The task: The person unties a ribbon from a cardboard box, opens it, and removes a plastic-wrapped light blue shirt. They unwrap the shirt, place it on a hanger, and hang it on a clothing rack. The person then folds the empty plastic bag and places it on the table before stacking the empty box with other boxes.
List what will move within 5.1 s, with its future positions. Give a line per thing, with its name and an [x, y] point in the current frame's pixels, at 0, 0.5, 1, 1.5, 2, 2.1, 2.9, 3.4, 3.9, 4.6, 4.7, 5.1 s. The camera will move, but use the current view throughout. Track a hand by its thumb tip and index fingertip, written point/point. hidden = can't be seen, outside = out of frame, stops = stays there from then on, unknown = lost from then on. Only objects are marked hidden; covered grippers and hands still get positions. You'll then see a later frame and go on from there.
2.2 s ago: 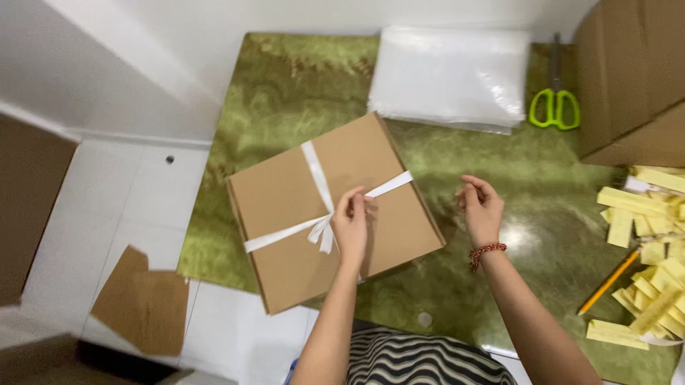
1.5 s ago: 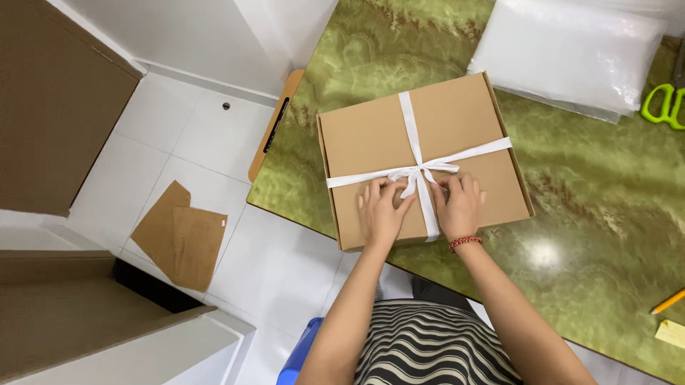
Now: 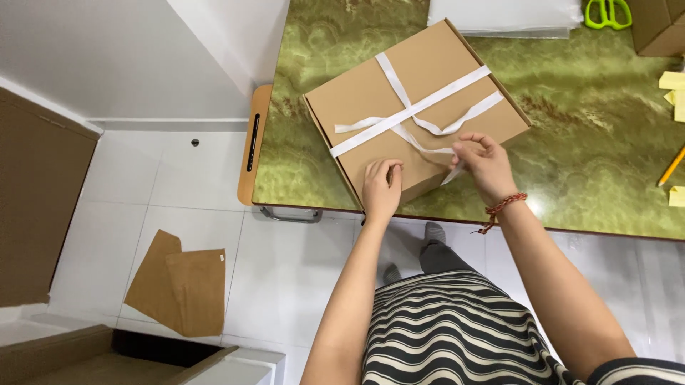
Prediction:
brown cardboard box: [415, 115] [415, 118] [414, 113] [407, 122] [410, 118] [408, 119] [418, 113] [418, 106] [427, 103] [442, 134] [450, 138] [457, 152]
white ribbon: [409, 115] [415, 112] [413, 110] [410, 118] [409, 95] [408, 96] [418, 96] [418, 96] [419, 84] [411, 112] [396, 104] [331, 130]
left hand: [397, 167]/[402, 166] [397, 169]/[403, 167] [391, 148]/[391, 139] [403, 98]/[390, 92] [378, 24]/[375, 11] [342, 12]/[334, 1] [337, 150]/[333, 152] [366, 156]/[344, 157] [371, 152]/[334, 130] [421, 100]/[412, 100] [405, 84]/[397, 86] [290, 74]/[291, 71]
right hand: [452, 146]/[459, 135] [598, 90]/[603, 85] [549, 76]/[545, 66] [484, 84]/[498, 70] [482, 75]/[490, 72] [482, 79]/[491, 75] [509, 151]/[513, 154] [479, 142]/[462, 168] [458, 125]/[466, 140] [500, 127]/[500, 133] [509, 127]/[506, 132] [537, 126]/[516, 138]

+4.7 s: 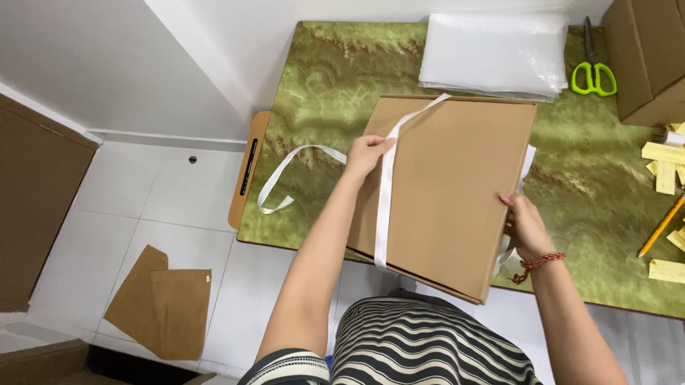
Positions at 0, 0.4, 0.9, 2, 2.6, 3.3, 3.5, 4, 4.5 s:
brown cardboard box: [441, 195] [448, 210] [478, 137] [437, 138] stops
white ribbon: [389, 160] [321, 185] [340, 180] [361, 209] [341, 225] [335, 266] [354, 285] [337, 327] outside
left hand: [398, 142]/[390, 141] [285, 125]/[286, 121] [254, 163]/[257, 164] [361, 214]/[364, 197] [358, 249]/[354, 243] [312, 337]/[318, 330] [328, 365]/[333, 360] outside outside/[289, 378]
right hand: [499, 194]/[497, 196] [527, 196]/[506, 204] [537, 153]/[533, 157] [499, 219]/[493, 220] [397, 251]/[397, 236] [366, 341]/[355, 339] [378, 337]/[362, 315] [348, 284]/[348, 265] [330, 333]/[316, 316]

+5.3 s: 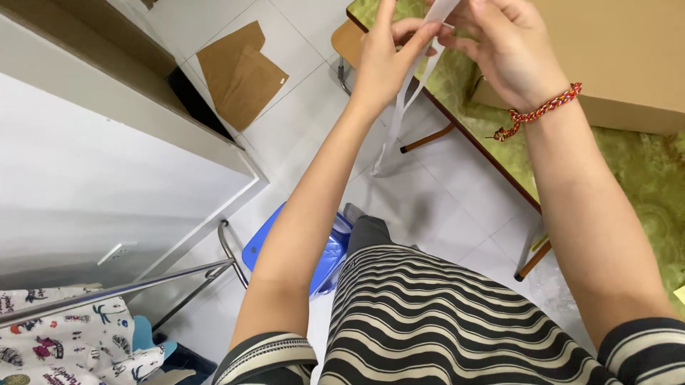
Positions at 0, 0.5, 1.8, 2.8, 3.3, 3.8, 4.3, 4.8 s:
white ribbon: [415, 64] [469, 98] [511, 96] [438, 104] [416, 138] [454, 110] [477, 88] [479, 94]
left hand: [436, 25]/outside [497, 51]/[465, 48] [509, 58]/[523, 53] [446, 9]/[476, 18] [363, 70]/[395, 65] [409, 88]/[468, 103] [455, 106]/[474, 119] [486, 144]/[478, 120]
right hand: outside/[453, 12] [522, 36]/[498, 32] [540, 54]/[521, 40] [450, 143]/[428, 155] [446, 178]/[434, 178] [452, 88]/[442, 73] [502, 41]/[486, 50] [494, 64]/[473, 65]

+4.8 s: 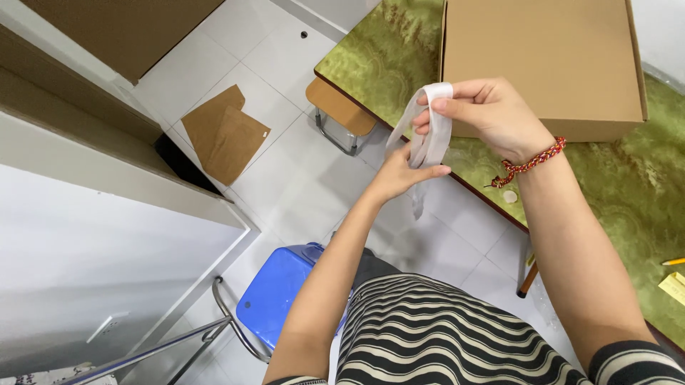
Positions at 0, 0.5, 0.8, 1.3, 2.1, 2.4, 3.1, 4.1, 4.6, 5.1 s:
white ribbon: [430, 128] [437, 107] [440, 140] [396, 146] [426, 166] [458, 156] [607, 124] outside outside outside
left hand: [447, 169]/[438, 149] [449, 153]/[447, 181] [447, 159]/[465, 186] [415, 82]/[442, 81] [378, 138]/[392, 134] [415, 148]/[445, 151] [587, 170]/[590, 177] outside outside outside
right hand: [434, 104]/[418, 107] [444, 63]/[433, 52] [458, 96]/[448, 96] [414, 163]/[376, 188] [436, 164]/[426, 158] [457, 134]/[448, 124] [653, 66]/[646, 57] outside outside outside

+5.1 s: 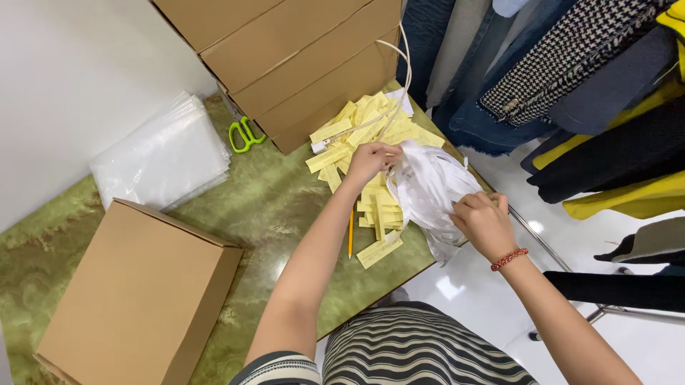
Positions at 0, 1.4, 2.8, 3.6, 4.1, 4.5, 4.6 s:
brown cardboard box: [137, 297] [160, 301] outside [78, 379] [69, 371] [103, 339] [106, 338]
left hand: [384, 152]/[400, 147] [210, 372]/[218, 360] outside outside outside outside outside
right hand: [454, 217]/[456, 216] [242, 243]/[244, 241] [200, 312]/[210, 313] [193, 321]/[188, 303] [159, 328]/[154, 287] [96, 261]/[117, 254] [83, 259]/[104, 250]

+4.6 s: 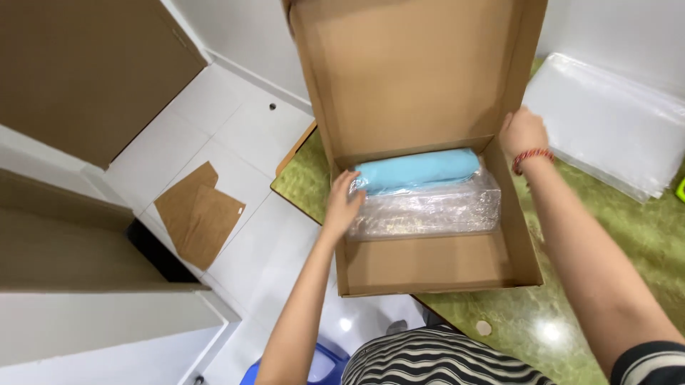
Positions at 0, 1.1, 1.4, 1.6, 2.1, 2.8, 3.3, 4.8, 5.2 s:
brown cardboard box: [420, 160] [416, 177] stops
light blue shirt in clear plastic bag: [420, 186] [418, 206] [413, 209] [413, 210] [415, 209] [428, 299] [435, 319] [434, 364] [441, 380]
left hand: [364, 192]/[359, 172] [360, 239]/[334, 204] [347, 226]/[330, 203] [347, 221]/[326, 198] [337, 189]/[297, 164] [349, 298]/[324, 268] [369, 373]/[366, 372] outside outside
right hand: [509, 114]/[515, 123] [475, 223]/[496, 208] [465, 253]/[486, 232] [473, 262]/[486, 240] [515, 194]/[517, 197] [529, 318]/[525, 302] outside outside outside

